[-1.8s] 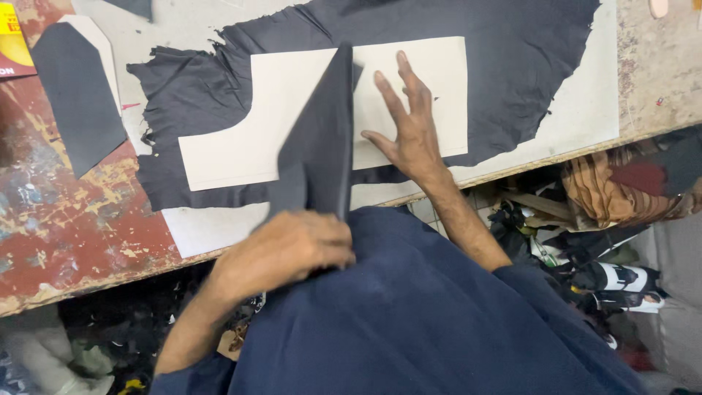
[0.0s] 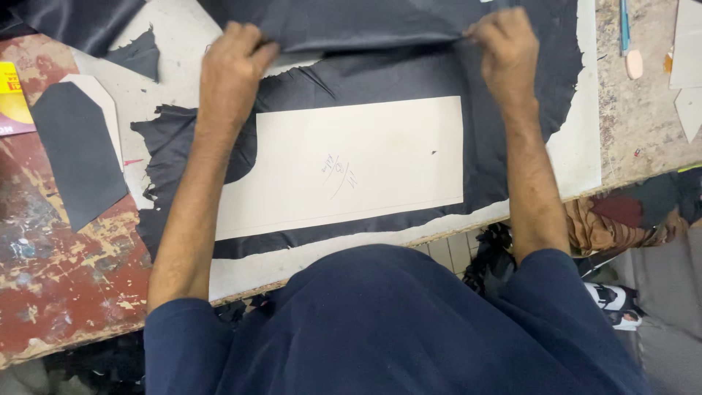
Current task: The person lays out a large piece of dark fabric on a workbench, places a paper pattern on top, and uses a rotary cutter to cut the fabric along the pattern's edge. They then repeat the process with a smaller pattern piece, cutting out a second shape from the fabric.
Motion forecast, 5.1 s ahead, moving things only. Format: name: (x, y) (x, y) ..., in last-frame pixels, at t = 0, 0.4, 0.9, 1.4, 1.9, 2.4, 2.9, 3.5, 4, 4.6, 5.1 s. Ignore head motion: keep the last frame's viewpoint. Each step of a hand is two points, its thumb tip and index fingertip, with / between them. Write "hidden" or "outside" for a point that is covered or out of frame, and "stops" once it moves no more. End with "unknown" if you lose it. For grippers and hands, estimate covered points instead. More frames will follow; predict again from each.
long cut black leather panel: (351, 20) (334, 27) (329, 28) outside stops
large white paper pattern with curved notch: (338, 170) (338, 170) (338, 170) (338, 170) (341, 166) (338, 164) (338, 165) (337, 165) (359, 151) stops
large ragged black leather hide: (373, 148) (373, 148) (373, 148) (373, 148) (373, 148) (373, 148) (373, 148) (373, 148) (373, 148) (383, 134) (378, 138)
left hand: (263, 58)/(271, 48) (270, 80)/(278, 68) (261, 77)/(269, 69) unknown
right hand: (481, 28)/(472, 28) (459, 63)/(451, 63) (460, 56)/(454, 55) (437, 46)/(438, 17) (455, 195)/(467, 176) (454, 191)/(466, 171) (446, 194)/(459, 175) (446, 196)/(456, 179) (456, 91)/(457, 69) (363, 39)/(372, 14) (371, 8)/outside

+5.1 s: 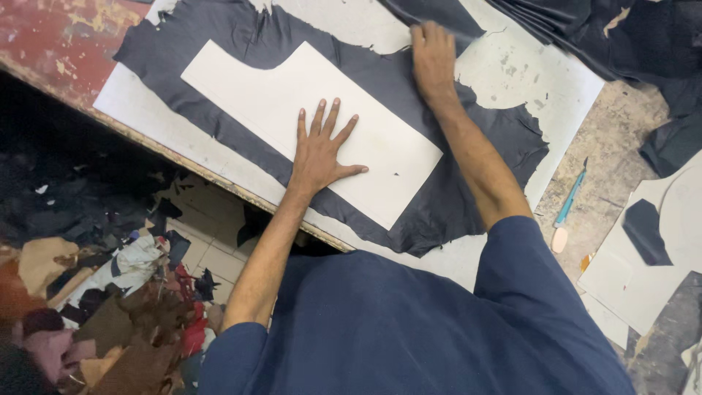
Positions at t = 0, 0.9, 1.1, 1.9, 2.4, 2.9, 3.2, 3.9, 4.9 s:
large white paper pattern with curved notch: (325, 126) (266, 103) (279, 114) (423, 168) (411, 167) stops
large ragged black leather hide: (346, 123) (349, 127) (359, 128) (353, 130) (347, 121) (344, 111) (339, 114) (337, 116) (331, 110)
left hand: (369, 173)/(356, 115) (320, 147)/(296, 85) (339, 153)/(311, 97) (202, 53)/(184, 28) (190, 47)/(167, 30) (192, 45)/(179, 47) (171, 47)/(159, 51) (193, 24)/outside outside
right hand: (403, 37)/(403, 22) (451, 144)/(459, 120) (369, 188)/(395, 156) (493, 217)/(510, 208) (302, 135)/(310, 97) (285, 115)/(289, 75) (291, 111)/(297, 72) (157, 96)/(187, 54) (248, 44)/(239, 9)

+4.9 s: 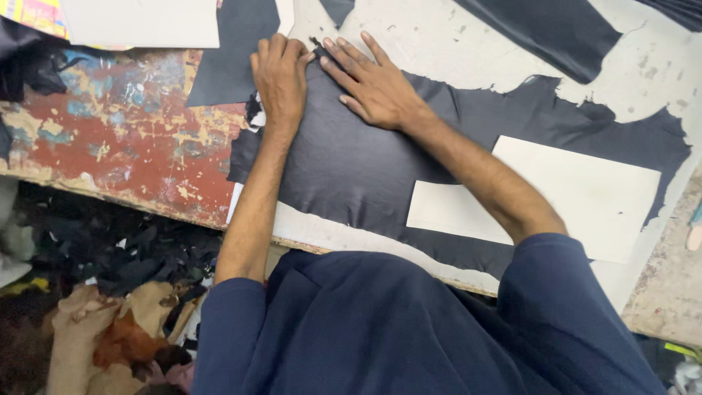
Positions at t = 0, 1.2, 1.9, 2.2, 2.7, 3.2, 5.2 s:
large white paper pattern with curved notch: (543, 200) (558, 92) (413, 158) (413, 156) (395, 155) (399, 152) (412, 167)
left hand: (312, 50)/(303, 49) (293, 139)/(283, 102) (307, 145)/(305, 120) (324, 164)/(307, 126) (304, 160)/(318, 138) (361, 179)/(303, 120) (324, 166)/(302, 142)
right hand: (341, 101)/(324, 64) (683, 129)/outside (461, 179)/(481, 167) (488, 175)/(508, 169) (530, 167)/(545, 158) (490, 218)/(521, 182) outside

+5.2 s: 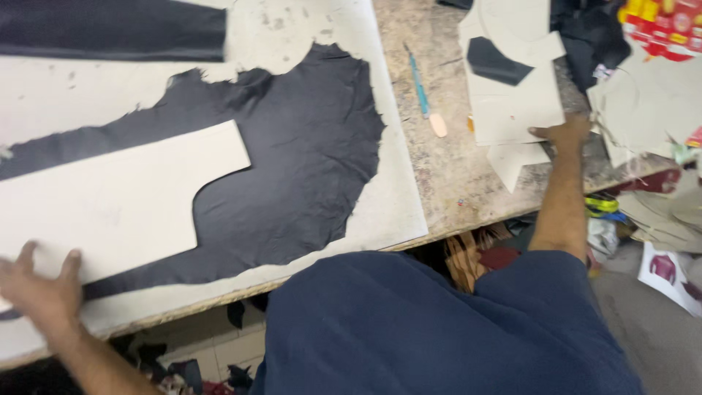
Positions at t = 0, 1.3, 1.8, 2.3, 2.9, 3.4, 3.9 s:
medium pointed white paper pattern: (516, 93) (493, 95) (505, 88) (517, 81) (498, 66) (481, 110) (481, 110)
C-shaped white paper pattern: (510, 27) (495, 55) (479, 40) (460, 24) stops
small black leather piece: (497, 61) (461, 63) (446, 64) stops
left hand: (82, 256)/(34, 249) (96, 239)/(31, 237) (207, 244)/(160, 206) (174, 237)/(178, 209) (231, 251)/(227, 243) unknown
right hand: (514, 128)/(556, 110) (525, 109)/(529, 109) unknown

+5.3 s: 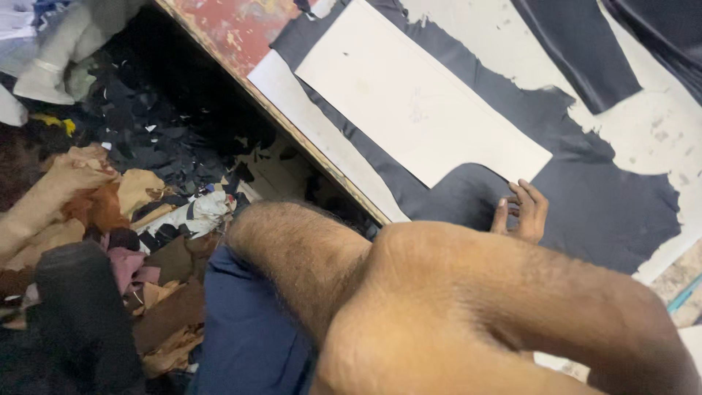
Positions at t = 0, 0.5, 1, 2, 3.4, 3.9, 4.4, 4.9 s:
large white paper pattern with curved notch: (411, 104) (420, 106) (417, 107) (430, 159) (405, 97) (410, 107) (411, 105) (411, 100)
large ragged black leather hide: (472, 137) (472, 137) (472, 137) (461, 158) (455, 134) (452, 138) (455, 142) (458, 146)
left hand: outside (500, 232)/(572, 196) unknown
right hand: (505, 200)/(514, 186) (463, 166)/(468, 151) (452, 157)/(455, 143) (381, 150)/(410, 121) (368, 92)/(382, 64) (396, 190)/(404, 175) (355, 153)/(353, 137) (410, 133)/(444, 113)

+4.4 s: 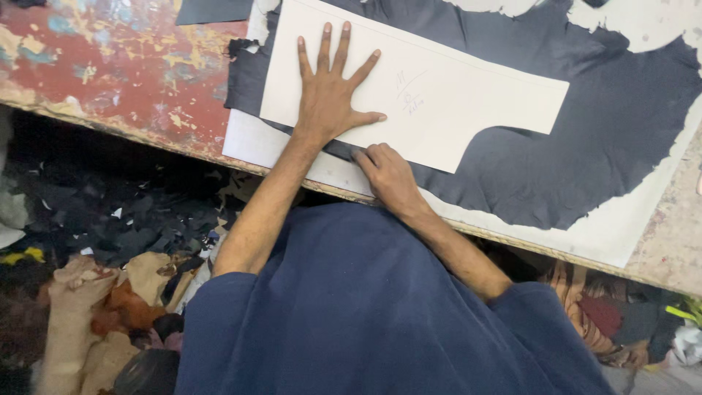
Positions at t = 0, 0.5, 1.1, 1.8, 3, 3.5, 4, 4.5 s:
teal cutting knife: outside outside outside outside outside (441, 36) outside (388, 22)
left hand: (387, 121)/(378, 53) (388, 122)/(379, 56) (341, 113)/(300, 71) (372, 116)/(331, 48) (369, 98)/(312, 13) (392, 90)/(325, 19) (398, 98)/(332, 29) (387, 96)/(313, 18)
right hand: (364, 164)/(355, 149) (409, 115)/(435, 78) (411, 126)/(442, 86) (409, 131)/(435, 76) outside (429, 40)/(413, 15) outside (387, 26)/(363, 13)

